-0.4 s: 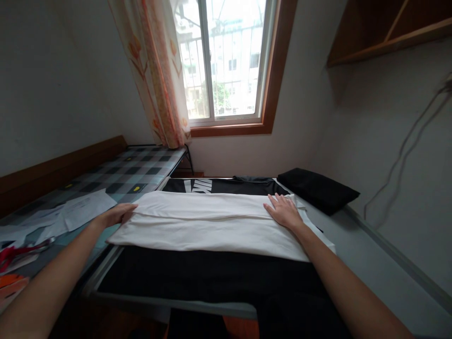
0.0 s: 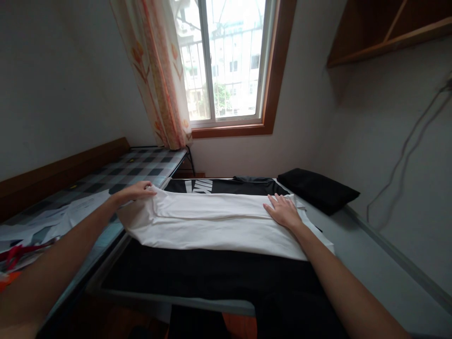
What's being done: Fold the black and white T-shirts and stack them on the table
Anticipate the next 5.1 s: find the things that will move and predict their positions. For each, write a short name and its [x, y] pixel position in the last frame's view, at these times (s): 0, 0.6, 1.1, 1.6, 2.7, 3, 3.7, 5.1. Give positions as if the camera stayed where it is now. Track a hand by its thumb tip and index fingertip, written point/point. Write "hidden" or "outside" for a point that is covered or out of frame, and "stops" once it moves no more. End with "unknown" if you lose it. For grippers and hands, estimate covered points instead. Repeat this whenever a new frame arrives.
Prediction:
right hand: [265, 204]/[269, 196] [265, 205]/[269, 196] [265, 205]/[269, 196] [265, 205]/[269, 196] [256, 208]/[257, 200] [257, 209]/[258, 200] unknown

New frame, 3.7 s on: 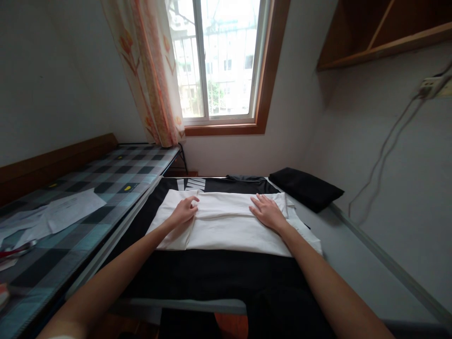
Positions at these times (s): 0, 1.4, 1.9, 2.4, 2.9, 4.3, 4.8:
left hand: [195, 208]/[199, 203] [195, 196]/[196, 188] [204, 205]/[198, 192] [205, 199]/[200, 189] [201, 188]/[201, 191] [185, 196]/[185, 191] [203, 207]/[203, 197]

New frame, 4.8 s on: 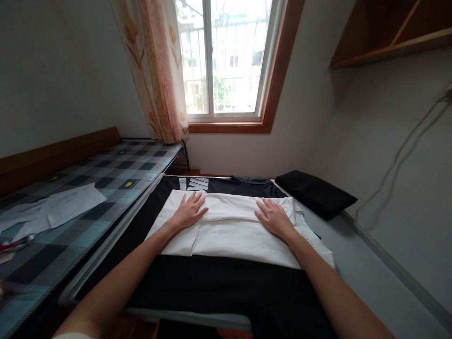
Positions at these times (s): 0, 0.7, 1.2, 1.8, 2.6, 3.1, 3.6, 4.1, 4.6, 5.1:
white T-shirt: [236, 227] [236, 227] [229, 227] [228, 227] [224, 227] [205, 222] [199, 222] [201, 223] [203, 223] [207, 223]
left hand: [206, 208]/[205, 198] [208, 212]/[208, 201] [215, 213]/[218, 209] [323, 277]/[312, 255] [294, 253]/[304, 254] [217, 250]/[223, 251] [210, 248]/[216, 243] [186, 255]/[188, 247] [198, 253]/[197, 253] [173, 202]/[169, 201]
right hand: [256, 212]/[256, 202] [264, 209]/[263, 201] [298, 208]/[296, 205] [293, 205]/[295, 208] [279, 190]/[278, 188] [225, 186]/[222, 184] [211, 193]/[212, 189] [200, 194]/[204, 194] [209, 190]/[211, 191] [246, 188]/[249, 191]

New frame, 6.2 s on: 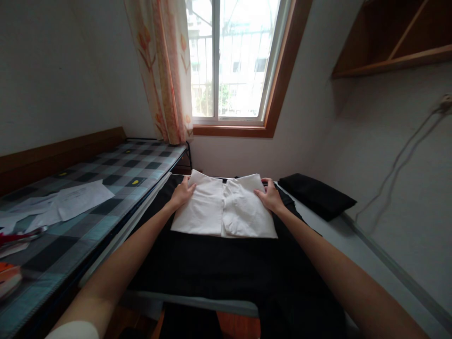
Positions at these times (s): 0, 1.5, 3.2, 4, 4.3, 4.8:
white T-shirt: [224, 206] [210, 205] [202, 206] [230, 201] stops
left hand: [195, 186]/[192, 180] [191, 184]/[203, 188] [194, 195]/[196, 192] [203, 200]/[208, 196] stops
right hand: [254, 192]/[260, 182] [222, 175]/[220, 173] unknown

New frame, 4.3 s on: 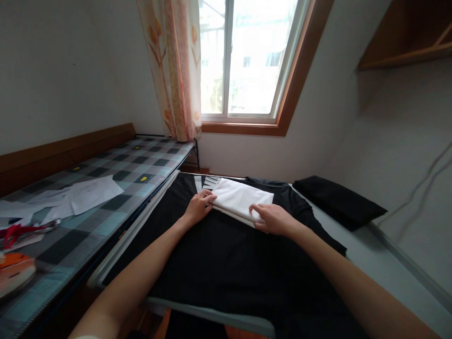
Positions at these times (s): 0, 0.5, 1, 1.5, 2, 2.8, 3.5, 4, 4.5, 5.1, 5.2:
white T-shirt: [241, 201] [240, 201] [241, 203] [241, 203] [241, 203] [241, 200] [272, 200] [345, 182] [340, 192] [346, 195] [345, 195]
left hand: [211, 204]/[218, 198] [214, 204]/[217, 200] [227, 215]/[225, 199] [229, 203]/[228, 201] [233, 193]/[228, 183] [261, 226]/[262, 223] [254, 204]/[256, 201] [245, 205]/[248, 203] [245, 207]/[246, 208] stops
right hand: [254, 221]/[250, 213] [241, 210]/[243, 210] [230, 196]/[234, 186] [257, 209]/[258, 198] [258, 209]/[258, 200] [273, 200]/[273, 215] [291, 198]/[287, 193] [365, 161]/[361, 160] [371, 193]/[370, 196] [375, 207]/[385, 202] [380, 206]/[401, 198]

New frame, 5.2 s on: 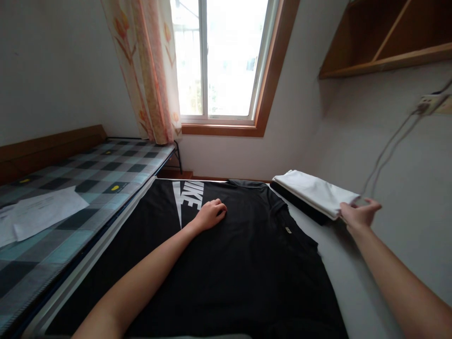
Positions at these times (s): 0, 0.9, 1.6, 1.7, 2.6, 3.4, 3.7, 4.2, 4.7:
black Nike T-shirt: [214, 252] [220, 248] [219, 226] [219, 226] [219, 213] [220, 213] [218, 208] stops
left hand: [225, 212]/[226, 213] [182, 226]/[178, 210] [181, 203]/[180, 193] [178, 206]/[178, 197] [188, 205]/[184, 193] [191, 212]/[183, 200] [188, 206]/[184, 196] [195, 214]/[197, 204] [196, 214]/[197, 205]
right hand: [342, 200]/[357, 192] [259, 228]/[257, 214] [251, 206]/[252, 198] [254, 208]/[254, 201] [257, 204]/[259, 197] [259, 212]/[264, 211] [258, 209]/[261, 202] stops

